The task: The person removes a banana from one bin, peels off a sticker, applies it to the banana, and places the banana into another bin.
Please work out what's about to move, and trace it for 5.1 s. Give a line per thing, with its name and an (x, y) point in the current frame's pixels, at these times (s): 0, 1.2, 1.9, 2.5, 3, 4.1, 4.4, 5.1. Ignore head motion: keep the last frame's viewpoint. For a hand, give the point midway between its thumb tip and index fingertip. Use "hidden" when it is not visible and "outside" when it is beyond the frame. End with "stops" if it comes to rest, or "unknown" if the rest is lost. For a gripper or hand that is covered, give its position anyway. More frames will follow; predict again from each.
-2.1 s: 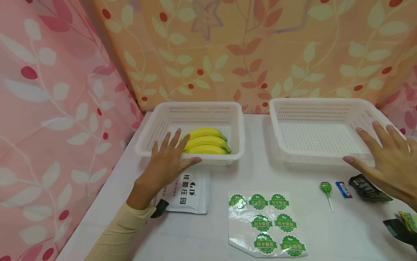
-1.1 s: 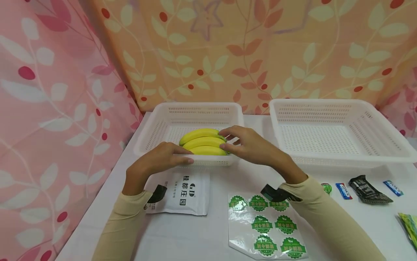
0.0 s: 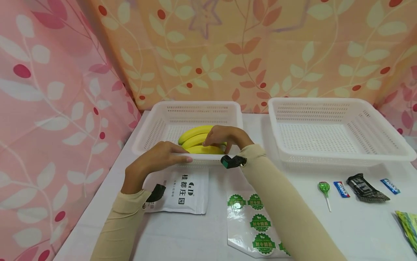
yellow banana: (205, 149) (226, 139) (252, 176) (254, 172) stops
left hand: (190, 161) (190, 160) (190, 160) (201, 158) (240, 198) (241, 200) (241, 195) (241, 195)
right hand: (203, 147) (235, 142) (259, 178) (262, 173) (261, 173) (251, 186) (243, 204) (242, 203)

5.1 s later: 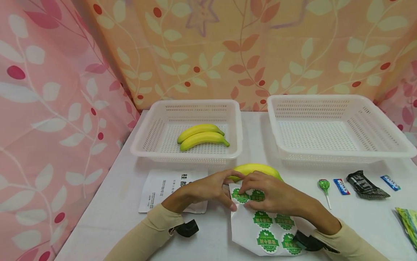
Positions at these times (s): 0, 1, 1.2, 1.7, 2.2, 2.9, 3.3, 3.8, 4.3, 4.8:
yellow banana: (255, 169) (255, 169) (255, 169) (253, 172) (255, 172) (255, 173) (255, 174) (256, 175) (263, 177) (260, 177)
round green sticker: (240, 195) (244, 179) (244, 178) (251, 170) (252, 169) (253, 172) (253, 173) (253, 173) (255, 174) (257, 176)
left hand: (241, 194) (239, 181) (238, 182) (242, 174) (251, 173) (250, 171) (251, 175) (251, 175) (277, 157) (281, 144)
right hand: (242, 203) (251, 189) (248, 186) (257, 171) (260, 171) (253, 173) (253, 176) (256, 177) (265, 181) (266, 180)

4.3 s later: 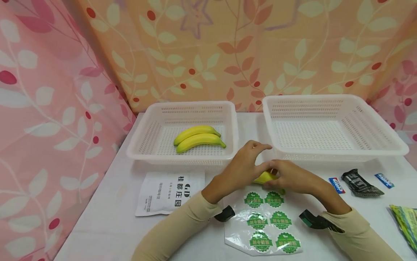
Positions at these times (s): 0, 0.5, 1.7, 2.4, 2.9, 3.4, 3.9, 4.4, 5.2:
yellow banana: (259, 178) (257, 177) (310, 113) (303, 135) (303, 145) stops
round green sticker: (252, 175) (254, 176) (311, 110) (301, 131) (302, 141) stops
left hand: (273, 157) (277, 144) (278, 145) (278, 145) (278, 145) (278, 145) (278, 145) (274, 156) (207, 157)
right hand: (262, 181) (262, 180) (323, 117) (315, 137) (316, 143) (309, 135) (302, 148) stops

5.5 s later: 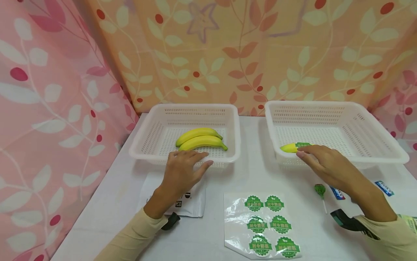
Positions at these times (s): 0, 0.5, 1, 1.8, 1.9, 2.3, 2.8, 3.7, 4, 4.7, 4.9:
yellow banana: (203, 141) (203, 141) (203, 141) (203, 141) (203, 141) (201, 143) (199, 141) (228, 130) (246, 154) (253, 178) (254, 176)
right hand: (298, 153) (260, 139) (217, 133) (204, 136) (205, 137) (206, 142) (207, 142) (242, 137) (259, 160) (262, 179) (262, 177)

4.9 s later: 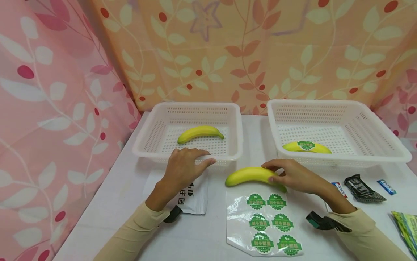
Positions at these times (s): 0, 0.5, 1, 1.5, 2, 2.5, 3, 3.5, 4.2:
round green sticker: (256, 202) (256, 202) (256, 202) (255, 203) (251, 195) (253, 194) (251, 193) (257, 177) (249, 180)
white sheet of green stickers: (263, 223) (263, 223) (263, 223) (260, 222) (257, 217) stops
left hand: (211, 159) (235, 178) (250, 205) (249, 203) (248, 196) (249, 191) (248, 193) (251, 190) (246, 183)
right hand: (264, 176) (264, 173) (264, 173) (265, 173) (258, 193) (251, 201) (258, 200) (265, 183) (256, 186)

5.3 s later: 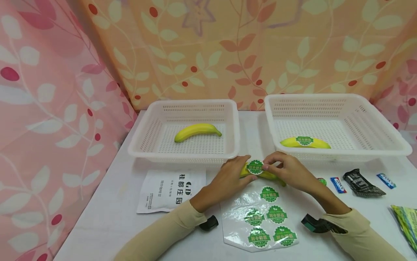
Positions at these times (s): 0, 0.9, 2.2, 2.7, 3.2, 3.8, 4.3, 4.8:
yellow banana: (258, 170) (257, 172) (257, 175) (264, 178) (260, 178) (277, 175) (325, 126) (311, 113)
round green sticker: (255, 167) (254, 172) (254, 175) (256, 176) (257, 177) (276, 175) (329, 123) (312, 111)
left hand: (254, 168) (252, 169) (251, 177) (273, 165) (281, 141) stops
right hand: (262, 169) (255, 174) (258, 178) (266, 182) (266, 181) (287, 180) (342, 131) (323, 118)

